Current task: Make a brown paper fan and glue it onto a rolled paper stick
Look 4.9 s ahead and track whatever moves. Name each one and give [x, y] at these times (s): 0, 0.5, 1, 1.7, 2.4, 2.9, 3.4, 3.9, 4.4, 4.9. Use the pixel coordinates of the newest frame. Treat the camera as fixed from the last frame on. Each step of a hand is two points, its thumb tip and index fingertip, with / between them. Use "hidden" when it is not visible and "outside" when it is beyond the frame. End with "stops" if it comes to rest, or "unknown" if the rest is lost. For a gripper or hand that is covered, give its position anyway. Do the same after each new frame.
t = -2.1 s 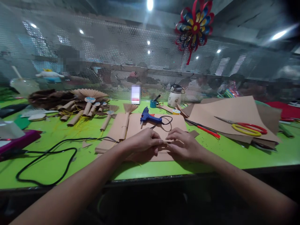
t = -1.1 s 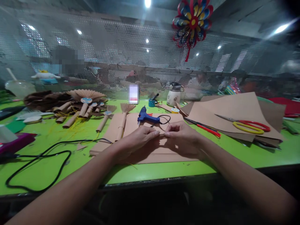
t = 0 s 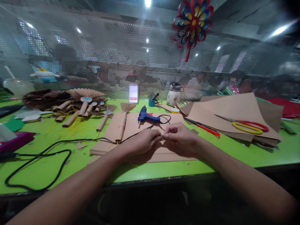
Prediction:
pleated brown paper strip: [162, 137] [163, 139] [162, 140] [162, 139] [161, 141] [162, 138] [161, 137] [161, 138] [165, 130] [167, 137]
left hand: [163, 140]/[159, 144] [164, 140]/[158, 148] [164, 140]/[158, 147] [163, 141]/[154, 149] [164, 143]/[154, 147] [166, 138]/[163, 149] [161, 139]/[158, 146] [162, 140]/[157, 146] [162, 132]/[161, 139] [164, 131]/[165, 132]
right hand: [164, 138]/[166, 139] [165, 141]/[167, 141] [165, 140]/[166, 143] [166, 141]/[166, 143] [165, 143]/[168, 148] [166, 140]/[172, 145] [166, 137]/[175, 143] [166, 140]/[164, 142] [175, 130]/[164, 125] [167, 130]/[168, 138]

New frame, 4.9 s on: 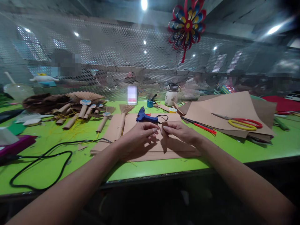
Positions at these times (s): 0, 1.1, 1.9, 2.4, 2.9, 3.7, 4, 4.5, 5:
pleated brown paper strip: [164, 136] [158, 143] [157, 144] [158, 143] [158, 144] [161, 145] [161, 145] [161, 145] [157, 138]
left hand: [160, 130]/[162, 131] [152, 140]/[156, 143] [158, 143]/[157, 145] [154, 142]/[155, 145] [150, 142]/[151, 146] [156, 147]/[153, 148] [155, 148]/[153, 151] [154, 150]/[151, 153] [156, 136]/[149, 143]
right hand: [164, 129]/[165, 137] [161, 142]/[160, 143] [160, 143]/[159, 144] [164, 143]/[164, 145] [168, 143]/[167, 146] [168, 147]/[171, 149] [167, 148]/[171, 152] [167, 149]/[171, 153] [164, 142]/[165, 143]

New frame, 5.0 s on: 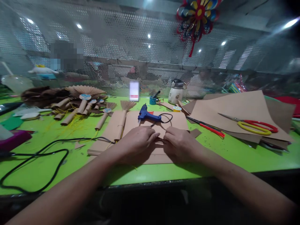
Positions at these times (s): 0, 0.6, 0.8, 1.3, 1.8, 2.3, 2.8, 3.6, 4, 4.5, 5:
pleated brown paper strip: [160, 139] [160, 135] [162, 137] [162, 138] [163, 136] [163, 134] [166, 127] [171, 127] [170, 131] [162, 143] [161, 145]
left hand: [159, 136]/[152, 144] [161, 135]/[156, 142] [162, 137]/[156, 144] [164, 138]/[157, 146] [161, 137]/[158, 143] [162, 136]/[153, 144] [162, 131]/[153, 140] [166, 136]/[163, 148] [167, 139]/[167, 141] [164, 138]/[163, 140] [159, 144]/[156, 146]
right hand: [168, 143]/[168, 145] [165, 137]/[163, 140] [164, 137]/[166, 143] [165, 138]/[165, 142] [166, 135]/[169, 140] [168, 132]/[174, 136] [176, 118]/[174, 127] [170, 134]/[165, 131] [166, 133]/[168, 136] [165, 143]/[166, 146] [166, 145]/[165, 149]

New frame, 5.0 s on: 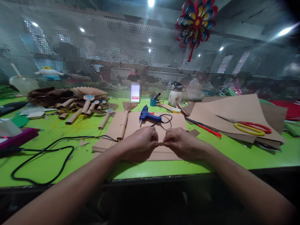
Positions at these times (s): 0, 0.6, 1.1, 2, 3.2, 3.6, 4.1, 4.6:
left hand: [159, 143]/[156, 145] [161, 144]/[159, 147] [161, 144]/[160, 148] [162, 145]/[158, 150] [160, 147]/[157, 151] [157, 146]/[154, 150] [155, 147]/[153, 151] [159, 152]/[156, 154]
right hand: [166, 144]/[165, 147] [163, 145]/[163, 148] [165, 145]/[164, 147] [168, 147]/[169, 151] [174, 149]/[172, 151] [172, 149]/[173, 151] [173, 149]/[172, 150] [170, 150]/[173, 151]

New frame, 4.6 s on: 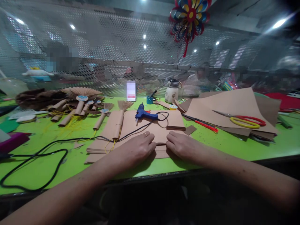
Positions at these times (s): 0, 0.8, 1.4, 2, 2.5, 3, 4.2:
pleated brown paper strip: [161, 144] [160, 144] [162, 144] [154, 140] [157, 121] [155, 122] [156, 129]
left hand: [156, 150]/[152, 153] [151, 155]/[150, 155] [152, 150]/[150, 152] [149, 141]/[147, 144] [160, 120]/[156, 128] [156, 120]/[154, 125] [160, 128]/[161, 131]
right hand: [167, 147]/[170, 149] [168, 144]/[164, 142] [177, 149]/[174, 150] [163, 143]/[158, 142] [158, 121]/[157, 123] [156, 115]/[155, 113] [156, 124]/[155, 122]

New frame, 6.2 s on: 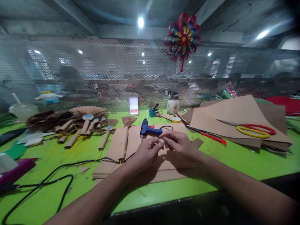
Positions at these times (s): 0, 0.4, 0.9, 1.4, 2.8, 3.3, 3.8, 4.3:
pleated brown paper strip: [162, 142] [163, 140] [165, 139] [166, 138] [165, 136] [162, 152] [160, 145] [161, 144]
left hand: [166, 143]/[163, 150] [164, 141]/[162, 148] [166, 143]/[165, 146] [164, 144]/[163, 149] [164, 140]/[165, 146] [169, 147]/[163, 152] [162, 140]/[157, 144] [161, 138]/[156, 143]
right hand: [164, 139]/[161, 139] [168, 133]/[164, 133] [169, 130]/[165, 129] [169, 130]/[166, 130] [165, 140]/[161, 128] [163, 149]/[156, 134] [165, 145]/[158, 129] [166, 144]/[159, 128]

